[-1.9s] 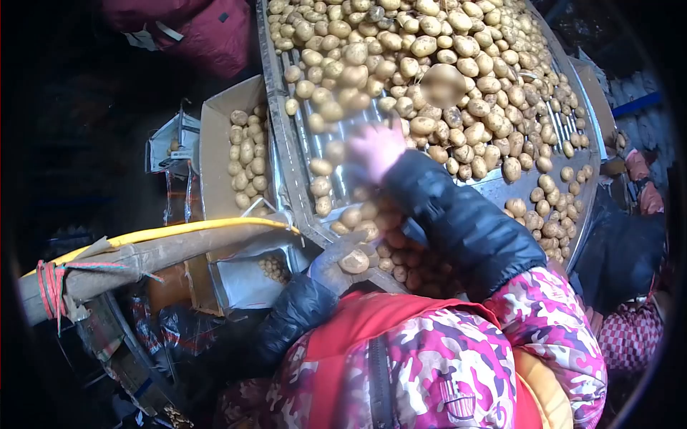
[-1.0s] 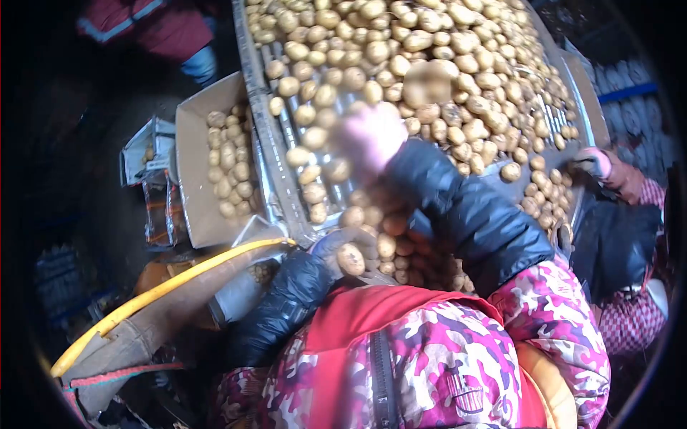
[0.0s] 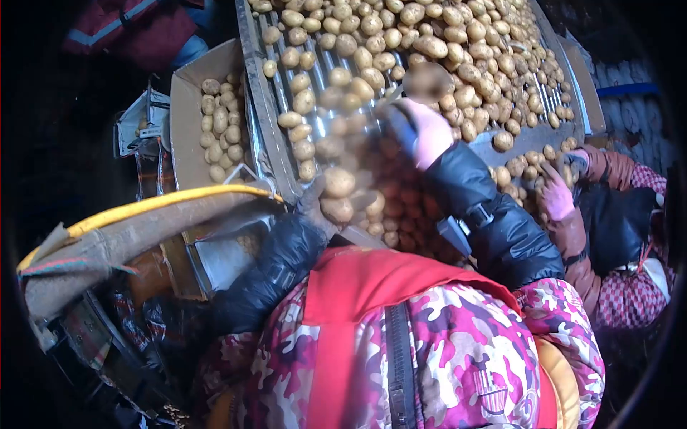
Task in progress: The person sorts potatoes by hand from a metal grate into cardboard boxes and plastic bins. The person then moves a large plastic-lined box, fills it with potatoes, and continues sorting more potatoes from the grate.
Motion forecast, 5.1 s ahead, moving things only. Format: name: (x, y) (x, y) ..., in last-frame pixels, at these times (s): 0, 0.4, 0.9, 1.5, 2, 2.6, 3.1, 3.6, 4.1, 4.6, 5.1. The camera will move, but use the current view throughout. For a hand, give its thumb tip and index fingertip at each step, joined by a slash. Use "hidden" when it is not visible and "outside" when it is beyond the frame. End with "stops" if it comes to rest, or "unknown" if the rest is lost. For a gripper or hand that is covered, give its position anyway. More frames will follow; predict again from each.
oval tan potato: (337, 208) (311, 241) hidden hidden hidden hidden hidden hidden hidden hidden hidden
round tan potato: (338, 182) (309, 213) hidden hidden hidden hidden hidden hidden hidden hidden hidden
yellow potato: hidden (346, 106) (348, 105) (231, 238) hidden hidden hidden hidden hidden hidden hidden
left hand: (316, 174)/(349, 167) (298, 210)/(323, 199) (186, 213)/(198, 205) (237, 251)/(224, 215) (174, 265)/(174, 258) (328, 109)/(317, 99) (328, 129)/(328, 121) (325, 211)/(324, 200) (250, 247)/(249, 236) (406, 143)/(408, 114) (418, 200)/(425, 184)
right hand: (385, 120)/(389, 105) (359, 105)/(362, 83) (342, 110)/(345, 89) (351, 178)/(345, 155) (389, 216)/(376, 183) (485, 205)/(496, 185) (484, 192)/(497, 172) (454, 161)/(463, 143) (396, 189)/(400, 185) (399, 200)/(406, 192) (442, 214)/(444, 191)

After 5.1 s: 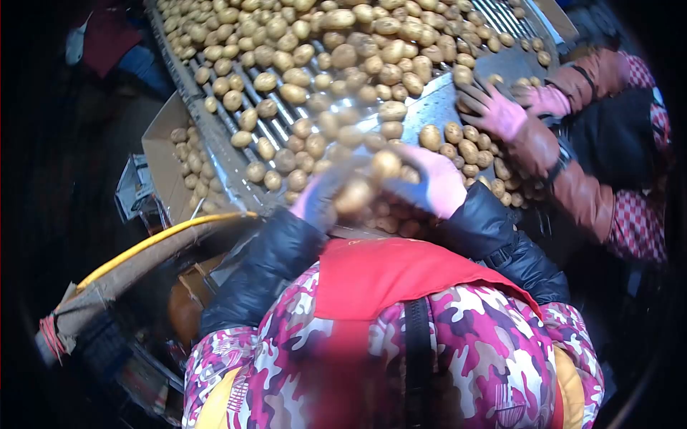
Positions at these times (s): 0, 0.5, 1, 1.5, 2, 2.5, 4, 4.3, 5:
handful of three potatoes: (356, 195) (290, 224) hidden hidden hidden hidden hidden hidden hidden
large oblong potato: hidden hidden hidden hidden hidden hidden (417, 81) (410, 115) (387, 204)
left hand: (357, 177)/(364, 158) (251, 210)/(293, 199) (186, 227)/(205, 225) (310, 199)/(317, 192) (314, 184)/(323, 188) (313, 183)/(330, 182) (320, 199)/(332, 177) (358, 196)/(342, 167) (284, 184)/(315, 171)
right hand: (384, 183)/(388, 158) (294, 190)/(286, 158) (274, 176)/(277, 165) (372, 185)/(362, 160) (392, 46)/(403, 13) (376, 133)/(369, 97) (435, 58)/(412, 64) (405, 100)/(394, 70) (352, 162)/(344, 177)

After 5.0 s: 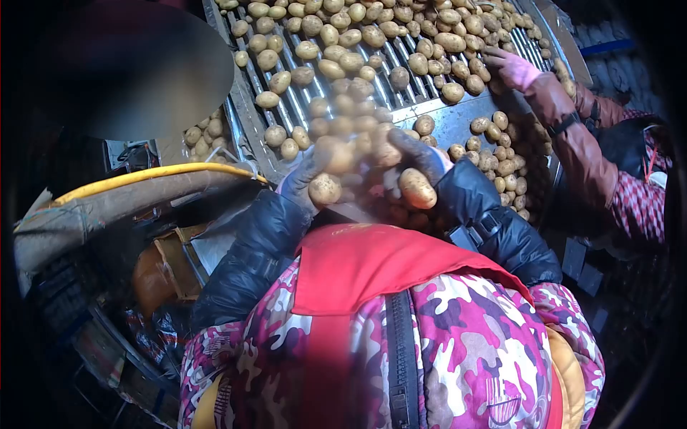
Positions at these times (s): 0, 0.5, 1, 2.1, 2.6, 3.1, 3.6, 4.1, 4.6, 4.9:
round speckled potato: (325, 189) (245, 252) hidden hidden hidden hidden hidden hidden hidden hidden
large oblong potato: (418, 189) (390, 184) (343, 162) hidden hidden hidden hidden hidden hidden hidden
handful of large potatoes: hidden hidden hidden hidden hidden hidden (366, 154) (361, 147) (322, 142) (355, 145)
left hand: (319, 148)/(345, 145) (231, 221)/(259, 219) (206, 193)/(221, 186) (288, 219)/(288, 199) (409, 177)/(404, 130) (326, 135)/(318, 106) (363, 123)/(377, 125) (360, 130)/(373, 135) (298, 114)/(341, 119) (370, 163)/(373, 130)
right hand: (394, 141)/(378, 155) (373, 129)/(351, 151) (349, 137)/(332, 140) (376, 213)/(359, 198) (436, 164)/(449, 136) (469, 103)/(475, 85) (416, 87)/(421, 72) (376, 75)/(379, 59) (362, 119)/(363, 107) (441, 98)/(449, 82)

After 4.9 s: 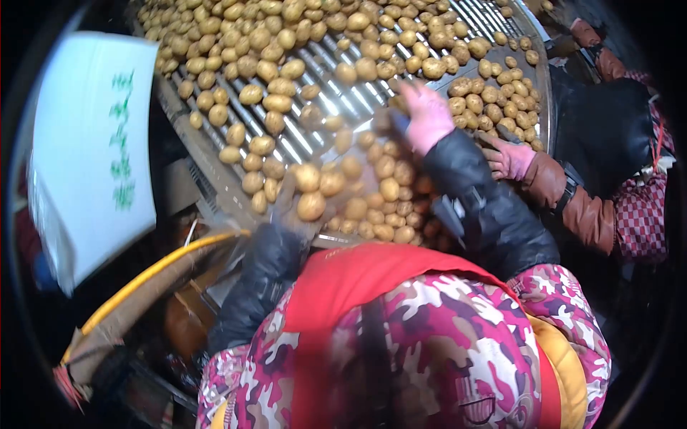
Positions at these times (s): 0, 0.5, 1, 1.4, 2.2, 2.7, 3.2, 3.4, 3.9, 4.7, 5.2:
handful of large potatoes: (312, 191) (309, 198) (318, 205) (362, 200) (391, 248) (473, 266) (511, 291) (525, 295) (561, 271) (616, 190) (625, 195)
left hand: (333, 204)/(327, 169) (307, 208)/(303, 171) (303, 190)/(318, 174) (343, 173)/(377, 177) (388, 225)/(404, 223) (493, 244)/(492, 253) (527, 278)/(519, 283) (539, 283)/(534, 284) (571, 262)/(566, 260) (621, 183)/(617, 182) (628, 188)/(622, 186)
right hand: (394, 106)/(400, 85) (333, 208)/(325, 169) (367, 189)/(348, 178) (386, 231)/(387, 195) (441, 259)/(440, 242) (467, 333)/(466, 330) (454, 338)/(451, 335) (475, 334)/(473, 331) (523, 308)/(520, 305) (593, 239)/(590, 235) (600, 196)/(597, 195)

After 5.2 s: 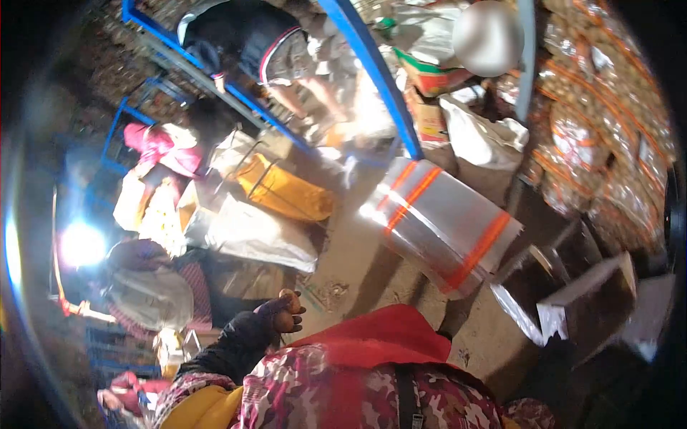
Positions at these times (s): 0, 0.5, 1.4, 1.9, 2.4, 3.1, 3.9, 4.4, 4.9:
plastic-lined cardboard box: (588, 306) (588, 306) (302, 269) (235, 373) (206, 408) (166, 383) (141, 329) (157, 311) (160, 310)
handful of large potatoes: (287, 311) (294, 331) (259, 382) (272, 417) outside hidden hidden hidden (165, 377)
left hand: (286, 294)/(295, 295) (293, 316)/(304, 315) (252, 374)/(258, 374) (274, 406)/(269, 407) (249, 425)/(252, 425) outside (186, 392)/(188, 394) (178, 385)/(181, 386) (164, 374)/(166, 373)
right hand: (496, 294)/(495, 295) (477, 287)/(478, 287) (271, 270)/(275, 265) (221, 342)/(225, 344) (204, 382)/(206, 382) (180, 380)/(181, 381) (153, 338)/(156, 341) (160, 324)/(164, 326) (160, 327)/(166, 329)

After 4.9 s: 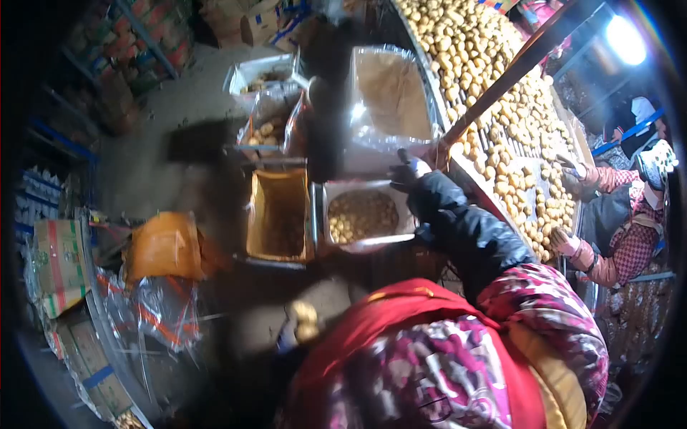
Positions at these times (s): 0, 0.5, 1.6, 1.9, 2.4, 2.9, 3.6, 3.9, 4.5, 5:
handful of large potatoes: (305, 321) (385, 224) hidden hidden hidden hidden hidden hidden hidden hidden
left hand: (287, 304)/(304, 302) (371, 197)/(390, 202) (491, 159)/(479, 132) (529, 182)/(531, 165) (511, 158)/(512, 136) (509, 108)/(501, 89) (516, 171)/(515, 162) (511, 130)/(507, 123) (513, 146)/(508, 137) (527, 147)/(524, 151)
right hand: (402, 148)/(392, 162) (475, 234)/(466, 238) (534, 213)/(545, 200) (530, 217)/(538, 202) (527, 216)/(535, 202) (522, 219)/(530, 206) (530, 209)/(536, 198) (548, 187)/(551, 182) (541, 176)/(539, 176) (550, 159)/(544, 159)

